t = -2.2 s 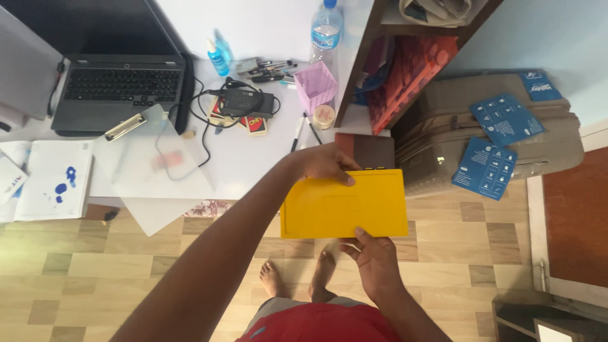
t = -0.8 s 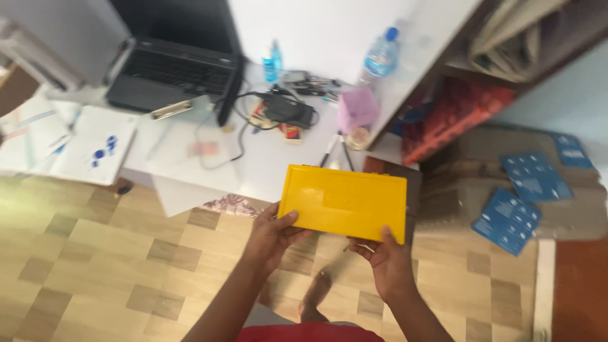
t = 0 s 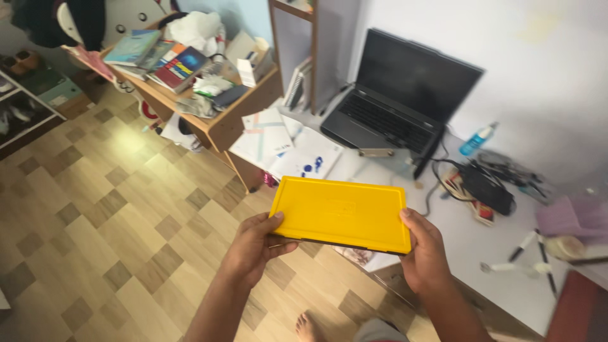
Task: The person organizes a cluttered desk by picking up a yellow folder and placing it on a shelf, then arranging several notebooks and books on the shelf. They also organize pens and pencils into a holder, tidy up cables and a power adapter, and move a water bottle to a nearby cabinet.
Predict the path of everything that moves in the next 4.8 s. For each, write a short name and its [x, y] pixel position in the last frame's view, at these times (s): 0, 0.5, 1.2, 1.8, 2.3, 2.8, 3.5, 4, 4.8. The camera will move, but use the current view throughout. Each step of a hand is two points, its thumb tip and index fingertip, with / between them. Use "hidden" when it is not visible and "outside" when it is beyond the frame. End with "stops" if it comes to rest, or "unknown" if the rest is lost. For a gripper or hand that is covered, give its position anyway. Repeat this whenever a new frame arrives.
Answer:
yellow and black flat case: [340, 215] [288, 166] [244, 102] [262, 48] [292, 52] [303, 61] [313, 75] [313, 79] [319, 77]
left hand: [278, 213]/[291, 217] [258, 195]/[262, 190] [236, 101]/[240, 103] [246, 65]/[245, 58] [274, 71]/[275, 54] [292, 78]/[292, 57] [299, 89]/[300, 69] [301, 93]/[300, 77] [251, 101]/[252, 105]
right hand: [408, 214]/[394, 209] [334, 149]/[331, 146] [273, 74]/[271, 81] [281, 83]/[279, 88] [283, 80]/[283, 84] [292, 87]/[305, 86] [296, 75]/[308, 76] [287, 78]/[309, 76] [309, 121]/[312, 124]

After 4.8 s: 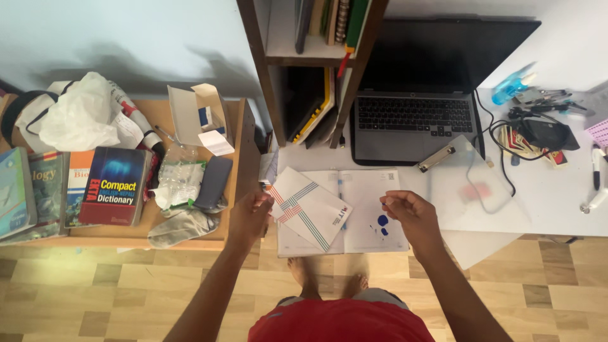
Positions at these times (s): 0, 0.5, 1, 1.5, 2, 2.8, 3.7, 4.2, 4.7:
white MIT booklet: [308, 208] [308, 208] [313, 213] [348, 212] [364, 240] [476, 195] stops
grey 2019 diary: [342, 212] [342, 212] [342, 212] [342, 212] [342, 212] [342, 212] [343, 216] [347, 216] [363, 209]
blue and clear pen: [340, 185] [340, 185] [340, 185] [340, 185] [340, 185] [340, 185] [345, 211] [446, 218] outside
left hand: [270, 198]/[268, 197] [329, 224]/[318, 218] [331, 246]/[314, 239] [335, 219]/[318, 195] [346, 249]/[349, 240] [329, 241]/[328, 240] [294, 241]/[280, 237] [300, 234]/[289, 244] [346, 223]/[334, 229]
right hand: [392, 199]/[386, 195] [418, 226]/[413, 220] [347, 224]/[359, 204] [362, 191]/[360, 187] [405, 174]/[382, 189] [501, 197]/[513, 188] [346, 223]/[355, 222] [456, 219]/[460, 213] outside

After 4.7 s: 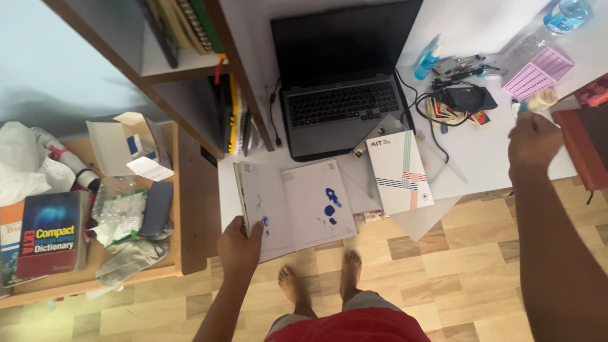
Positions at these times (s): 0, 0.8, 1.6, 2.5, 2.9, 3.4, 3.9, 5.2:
grey 2019 diary: [290, 207] [329, 186] [313, 202] [280, 220] [219, 209] [102, 182] outside outside
blue and clear pen: [523, 109] [461, 154] [470, 157] stops
left hand: [260, 224]/[250, 232] [326, 208]/[307, 184] [319, 210]/[307, 203] [264, 261]/[266, 239] [195, 226]/[207, 205] [60, 207]/[77, 162] outside [246, 83]/[110, 29]
right hand: [519, 119]/[510, 125] [456, 158]/[464, 152] [346, 210]/[342, 209] [321, 239]/[321, 226] [277, 202]/[272, 185] [202, 156]/[202, 126] [178, 172]/[174, 143] [408, 199]/[440, 187]

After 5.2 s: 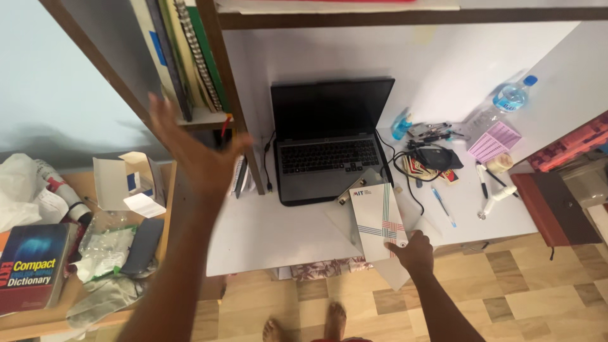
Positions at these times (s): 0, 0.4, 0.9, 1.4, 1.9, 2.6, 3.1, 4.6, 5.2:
white MIT booklet: [378, 221] [378, 227] [340, 238] [276, 234] [7, 106] [63, 4] [38, 11] [146, 6] [154, 50]
left hand: [252, 143]/[164, 106] [332, 259]/[317, 242] [319, 240]/[322, 238] [267, 252]/[264, 231] [27, 167]/[41, 145] [72, 100]/[25, 37] [69, 101]/outside [133, 38]/[160, 29] [202, 152]/[178, 128]
right hand: [386, 245]/[414, 235] [390, 247]/[404, 246] [365, 263]/[365, 252] [311, 256]/[309, 234] [206, 191]/[202, 169] [199, 214]/[196, 211] [149, 151]/[152, 128] [218, 165]/[218, 129] [381, 259]/[390, 248]

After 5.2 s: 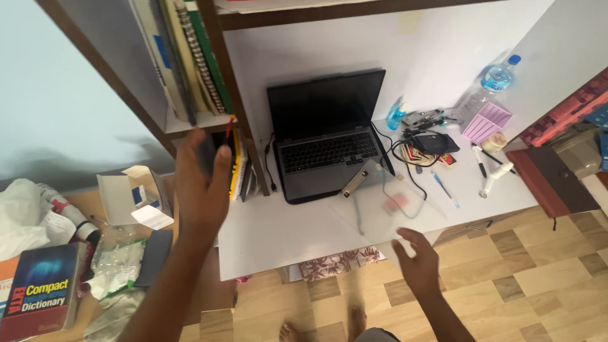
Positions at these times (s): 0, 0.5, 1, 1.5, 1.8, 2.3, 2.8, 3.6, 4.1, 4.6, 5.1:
translucent clipboard: [385, 209] [392, 223] [382, 219] [350, 217] [337, 218] [74, 163] [78, 54] outside [144, 2] [165, 55] [165, 55]
left hand: [224, 150]/[199, 132] [313, 209]/[307, 207] [368, 223]/[362, 214] [343, 227]/[338, 212] [323, 259]/[318, 240] [115, 260]/[109, 243] [74, 156]/[55, 113] [146, 26]/[139, 18] [145, 8]/[148, 14] [289, 181]/[268, 163] [384, 229]/[366, 221]
right hand: [394, 242]/[401, 230] [424, 256]/[420, 256] [409, 269]/[400, 262] [406, 254]/[398, 243] [358, 235]/[351, 213] [260, 217]/[258, 181] [233, 234]/[229, 221] [247, 226]/[244, 218] [276, 227]/[273, 219] [354, 224]/[360, 223] [367, 218]/[375, 214]

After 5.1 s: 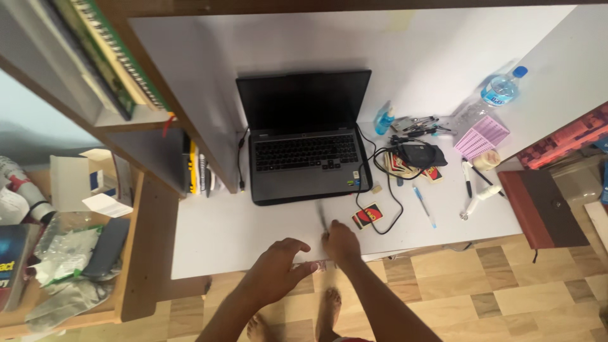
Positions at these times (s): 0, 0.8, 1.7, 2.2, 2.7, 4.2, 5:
blue and clear pen: [424, 205] [424, 205] [424, 205] [424, 205] [424, 205] [421, 205] [431, 222]
black pen: [323, 220] [485, 241] [425, 223] [426, 195] [393, 188] [319, 206] [319, 206]
pink pen holder: [481, 138] [481, 138] [481, 138] [488, 145] [441, 144] [334, 202] [334, 202]
left hand: [316, 266]/[305, 250] [389, 250]/[381, 245] [420, 223]/[424, 227] [433, 203]/[436, 205] [410, 193]/[410, 197] [329, 192]/[318, 180] [456, 190]/[450, 195]
right hand: [324, 235]/[334, 231] [514, 225]/[503, 227] [446, 209]/[434, 214] [501, 152]/[507, 144] [468, 160]/[468, 155] [431, 210]/[437, 201] [456, 213]/[450, 212]

